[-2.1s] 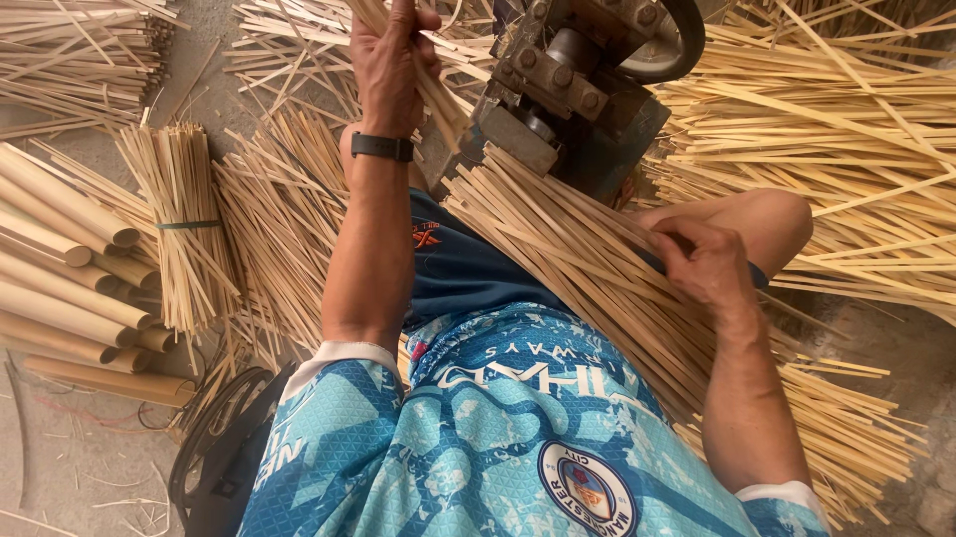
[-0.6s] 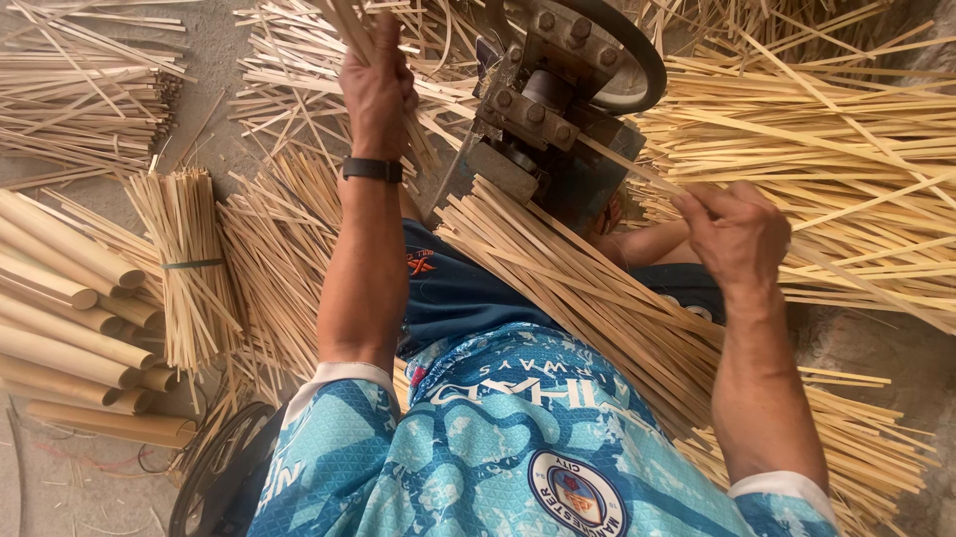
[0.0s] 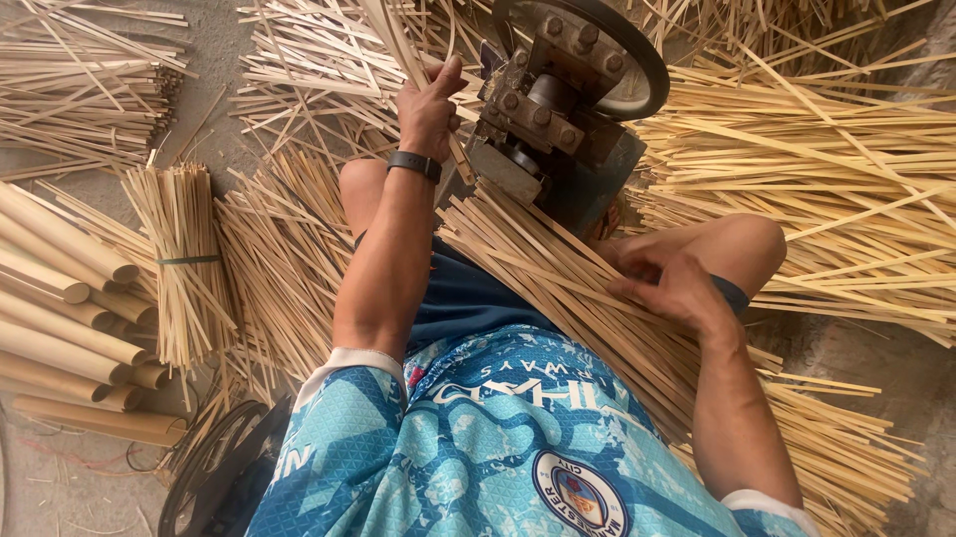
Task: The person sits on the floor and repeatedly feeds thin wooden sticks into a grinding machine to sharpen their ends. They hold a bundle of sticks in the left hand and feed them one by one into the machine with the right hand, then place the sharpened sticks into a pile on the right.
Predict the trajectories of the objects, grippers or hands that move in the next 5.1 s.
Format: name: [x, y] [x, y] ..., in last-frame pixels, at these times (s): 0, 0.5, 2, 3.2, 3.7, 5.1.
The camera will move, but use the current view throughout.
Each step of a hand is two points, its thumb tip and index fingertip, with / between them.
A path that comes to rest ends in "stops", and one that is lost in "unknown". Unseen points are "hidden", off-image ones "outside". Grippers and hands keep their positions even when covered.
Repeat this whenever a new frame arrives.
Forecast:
bundle of thin bamboo strips: [421, 82] [329, 58] [425, 71] [414, 67] [414, 81] [417, 88]
left hand: [454, 59]/[451, 68] [354, 29]/[355, 34] [449, 33]/[461, 55] [465, 52]/[444, 42] [435, 49]/[443, 64] [447, 56]/[449, 58]
right hand: [622, 277]/[630, 258] [607, 317]/[620, 292] [630, 264]/[638, 255] [677, 195]/[692, 210] [632, 275]/[635, 267] [642, 281]/[644, 274]

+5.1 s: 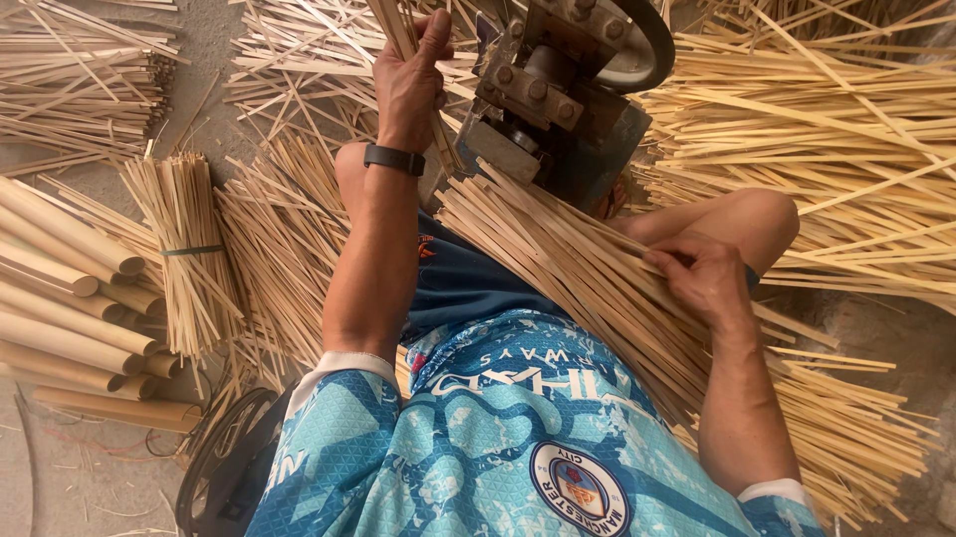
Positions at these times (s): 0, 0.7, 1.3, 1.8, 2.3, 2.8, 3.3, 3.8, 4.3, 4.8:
bundle of thin bamboo strips: [409, 60] [396, 65] [416, 37] [365, 32] [416, 35] [350, 33] [374, 56] [407, 49] [372, 32] [356, 35]
thin bamboo strip: [657, 260] [768, 226] [634, 145] hidden hidden hidden hidden hidden hidden hidden
thin bamboo strip: hidden hidden hidden [751, 215] [668, 168] hidden hidden hidden hidden hidden
thin bamboo strip: hidden hidden hidden hidden hidden [677, 252] [747, 241] [711, 186] hidden hidden
thin bamboo strip: hidden hidden hidden hidden hidden hidden hidden hidden [666, 244] [773, 235]
left hand: [439, 23]/[442, 26] [431, 34]/[430, 28] outside/[461, 23] outside [443, 1]/[457, 21] outside [386, 8]/[391, 40] [457, 15]/[449, 20] outside outside
right hand: [650, 257]/[652, 250] [760, 223]/[762, 231] [662, 199]/[671, 199] [739, 206]/[741, 209] [683, 187]/[690, 194] [672, 249]/[678, 239] [743, 232]/[750, 234] [695, 171]/[706, 178] [663, 242]/[669, 236] [759, 230]/[768, 225]

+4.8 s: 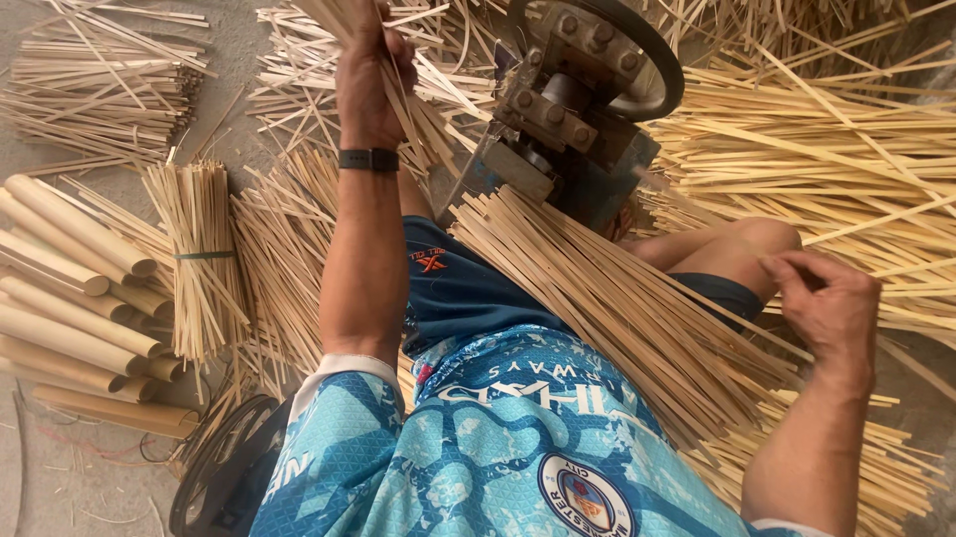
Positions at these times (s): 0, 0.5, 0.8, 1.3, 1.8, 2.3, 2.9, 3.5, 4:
bundle of thin bamboo strips: [382, 63] [411, 67] [415, 68] [409, 72] [425, 72] [428, 64] [415, 66] [420, 60] [412, 65]
thin bamboo strip: [777, 268] [722, 221] [662, 181] hidden hidden hidden hidden hidden hidden
thin bamboo strip: hidden hidden hidden [686, 269] [729, 222] hidden hidden hidden hidden
thin bamboo strip: hidden hidden hidden hidden hidden [653, 277] [738, 227] hidden hidden
thin bamboo strip: hidden hidden hidden hidden hidden hidden hidden [658, 276] [780, 247]
left hand: [362, 12]/[390, 19] [419, 34]/[442, 53] [452, 46]/[439, 91] [422, 36]/[439, 56] [469, 52]/[464, 57] [444, 25]/[457, 43] [454, 39]/[452, 57] [433, 20]/[447, 38] [449, 38]/[448, 50]
right hand: [763, 263]/[772, 258] [670, 189]/[676, 183] [670, 192]/[677, 192] [681, 271]/[686, 263] [666, 190]/[677, 184] [651, 273]/[657, 269] [675, 194]/[684, 189] [651, 274]/[653, 266] [745, 229]/[754, 231]

